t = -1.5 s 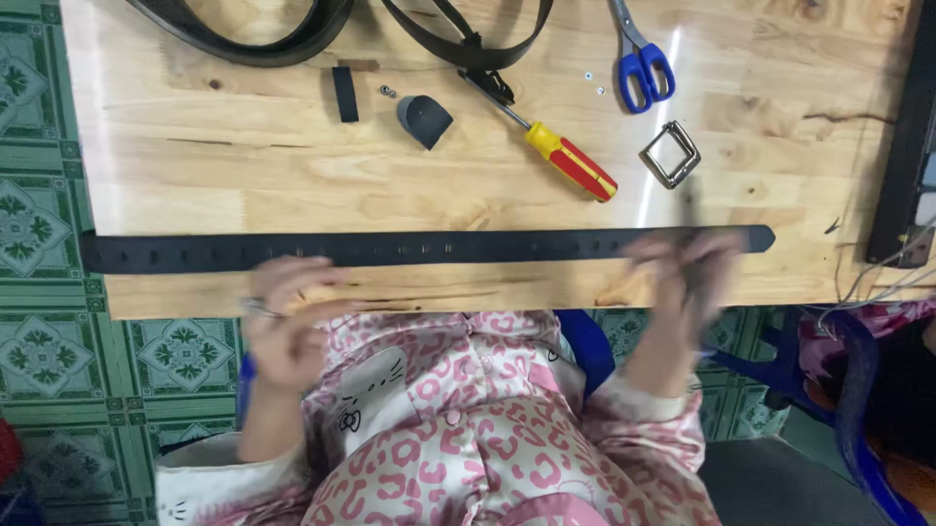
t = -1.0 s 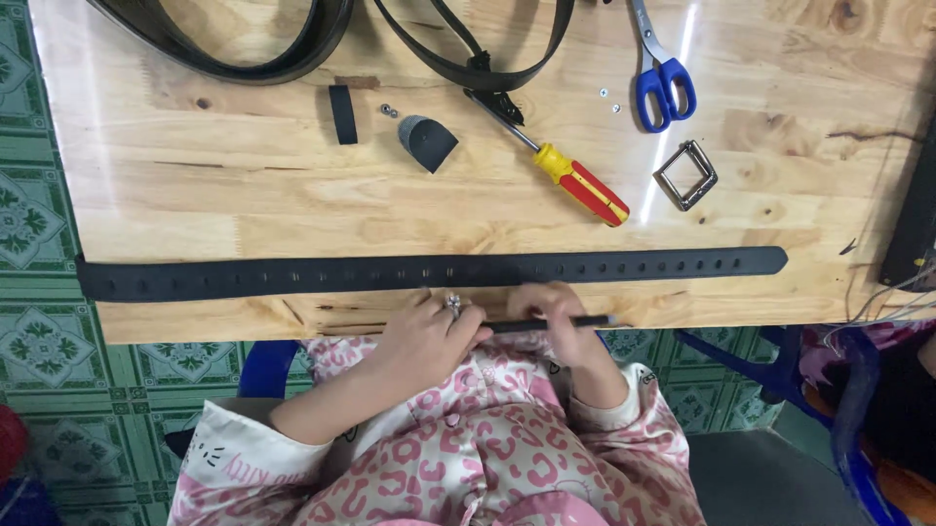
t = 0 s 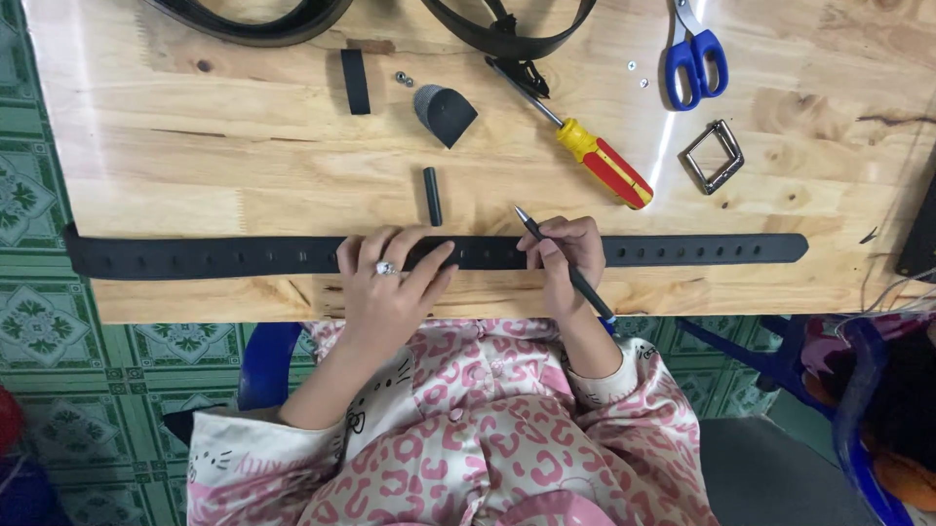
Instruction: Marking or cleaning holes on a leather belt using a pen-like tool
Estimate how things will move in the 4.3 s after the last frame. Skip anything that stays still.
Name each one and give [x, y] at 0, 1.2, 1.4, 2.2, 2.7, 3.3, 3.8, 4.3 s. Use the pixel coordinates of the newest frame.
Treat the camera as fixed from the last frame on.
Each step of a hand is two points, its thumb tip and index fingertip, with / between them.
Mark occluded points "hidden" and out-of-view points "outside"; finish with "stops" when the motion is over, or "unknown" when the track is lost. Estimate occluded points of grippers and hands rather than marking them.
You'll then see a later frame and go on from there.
black pen: [566, 266] [530, 279] [530, 279] [530, 279] [528, 278] [529, 279] [531, 280] [542, 280]
left hand: [454, 261]/[451, 248] [432, 255]/[433, 236] stops
right hand: [546, 238]/[547, 238] [499, 243]/[518, 278] [501, 242]/[521, 278] [500, 241]/[523, 279] [503, 240]/[523, 279] [502, 240]/[522, 279] [501, 243]/[523, 279] [511, 244]/[527, 279]

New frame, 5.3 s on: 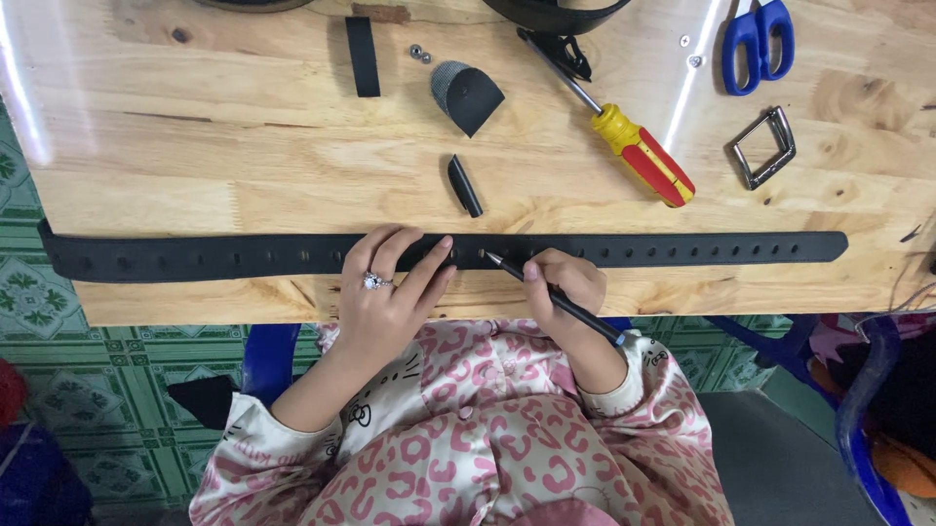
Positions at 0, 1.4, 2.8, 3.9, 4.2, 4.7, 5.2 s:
black pen: [554, 295] [552, 303] [548, 322] [537, 315] stops
right hand: [532, 253]/[547, 295] [522, 261]/[543, 300] [513, 267]/[525, 307] [510, 253]/[517, 300] [514, 257]/[520, 304] [514, 258]/[527, 309] [511, 255]/[517, 302]

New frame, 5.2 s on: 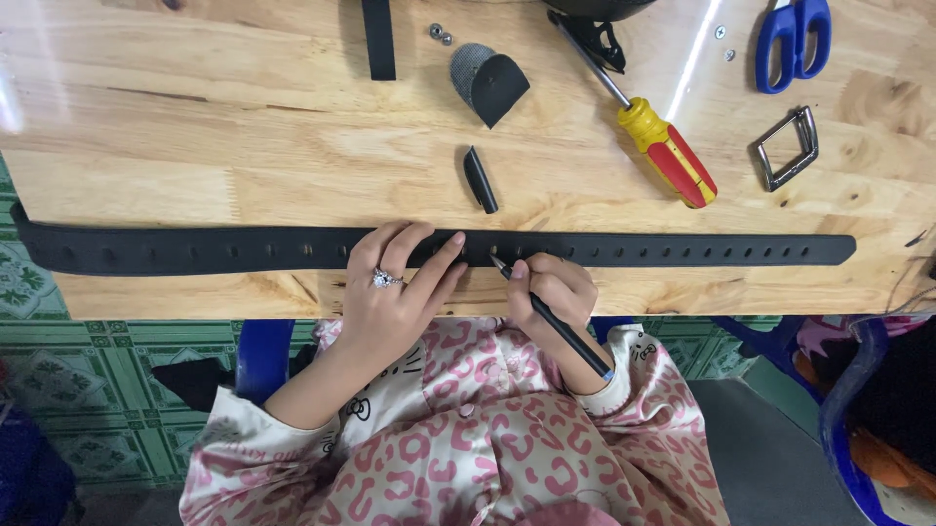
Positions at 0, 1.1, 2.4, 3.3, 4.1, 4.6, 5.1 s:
black pen: [553, 319] [570, 306] [564, 303] stops
right hand: [527, 255]/[531, 305] [539, 258]/[549, 295] [539, 248]/[549, 297] [528, 251]/[537, 292] stops

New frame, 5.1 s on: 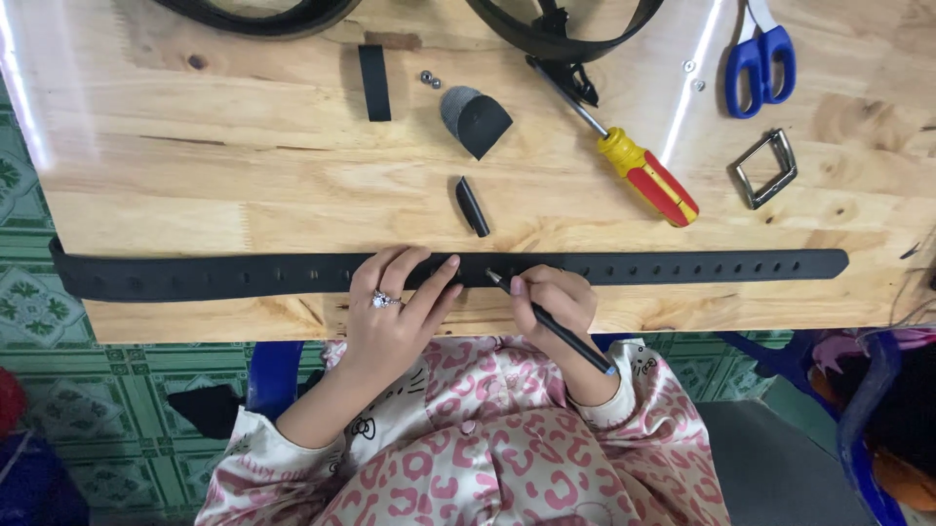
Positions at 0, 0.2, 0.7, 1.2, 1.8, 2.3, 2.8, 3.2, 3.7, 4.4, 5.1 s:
black pen: [551, 321] [558, 320] [622, 313] [753, 308] [770, 329] [750, 323] [739, 333] [633, 326] [596, 335] [592, 322] [589, 324]
left hand: [456, 282]/[458, 262] [457, 282]/[458, 263] [464, 296]/[455, 259] [469, 309]/[455, 276] outside/[425, 522] unknown
right hand: [518, 273]/[528, 308] [528, 272]/[539, 312] [641, 280]/[607, 280] [772, 294]/[767, 276] [788, 309]/[796, 301] [751, 293]/[768, 300] [742, 294]/[747, 310] [575, 291]/[586, 307] [555, 277]/[565, 314] [558, 259]/[574, 312] [557, 259]/[572, 314]

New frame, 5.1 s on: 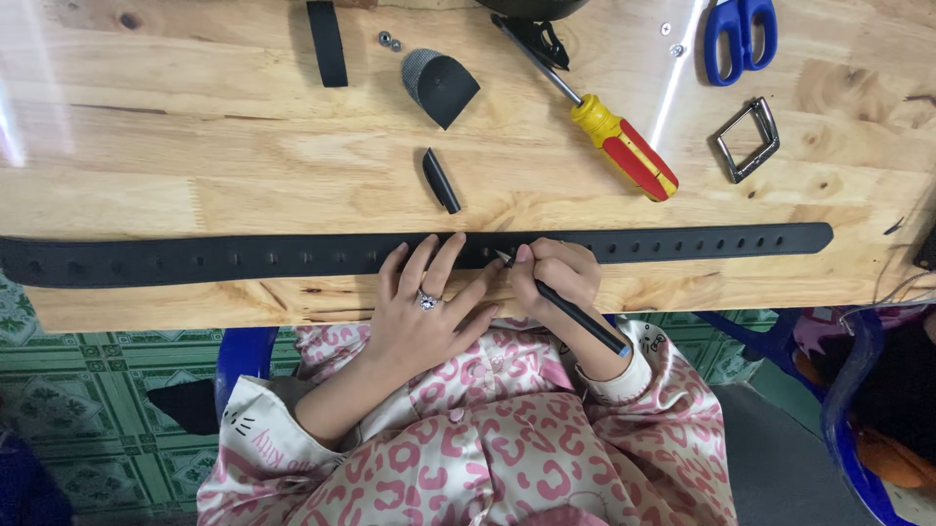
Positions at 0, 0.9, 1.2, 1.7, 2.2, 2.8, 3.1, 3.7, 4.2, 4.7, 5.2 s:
black pen: [563, 302] [564, 304] [564, 304] [561, 303] [582, 289] [575, 300] stops

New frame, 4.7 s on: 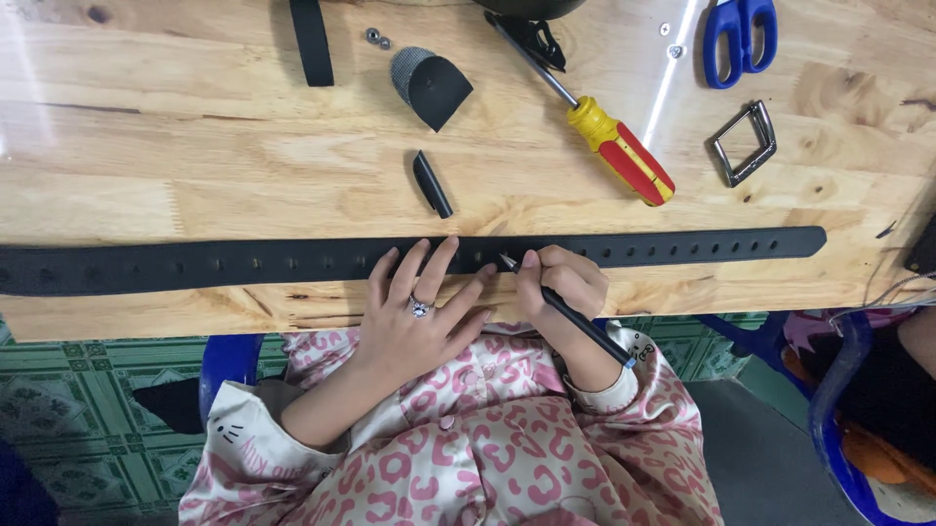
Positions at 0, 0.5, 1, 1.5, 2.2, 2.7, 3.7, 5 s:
black pen: [569, 311] [566, 311] [571, 311] [634, 294] [558, 323] [552, 313] stops
left hand: [490, 311]/[485, 278] [490, 310]/[483, 281] [490, 310]/[480, 281] [488, 309]/[494, 271] [491, 292]/[489, 261] stops
right hand: [535, 245]/[549, 299] [531, 246]/[547, 304] [534, 250]/[550, 301] [624, 249]/[620, 281] [525, 269]/[532, 299] [520, 260]/[526, 289] [523, 258]/[528, 290] [517, 258]/[521, 295]

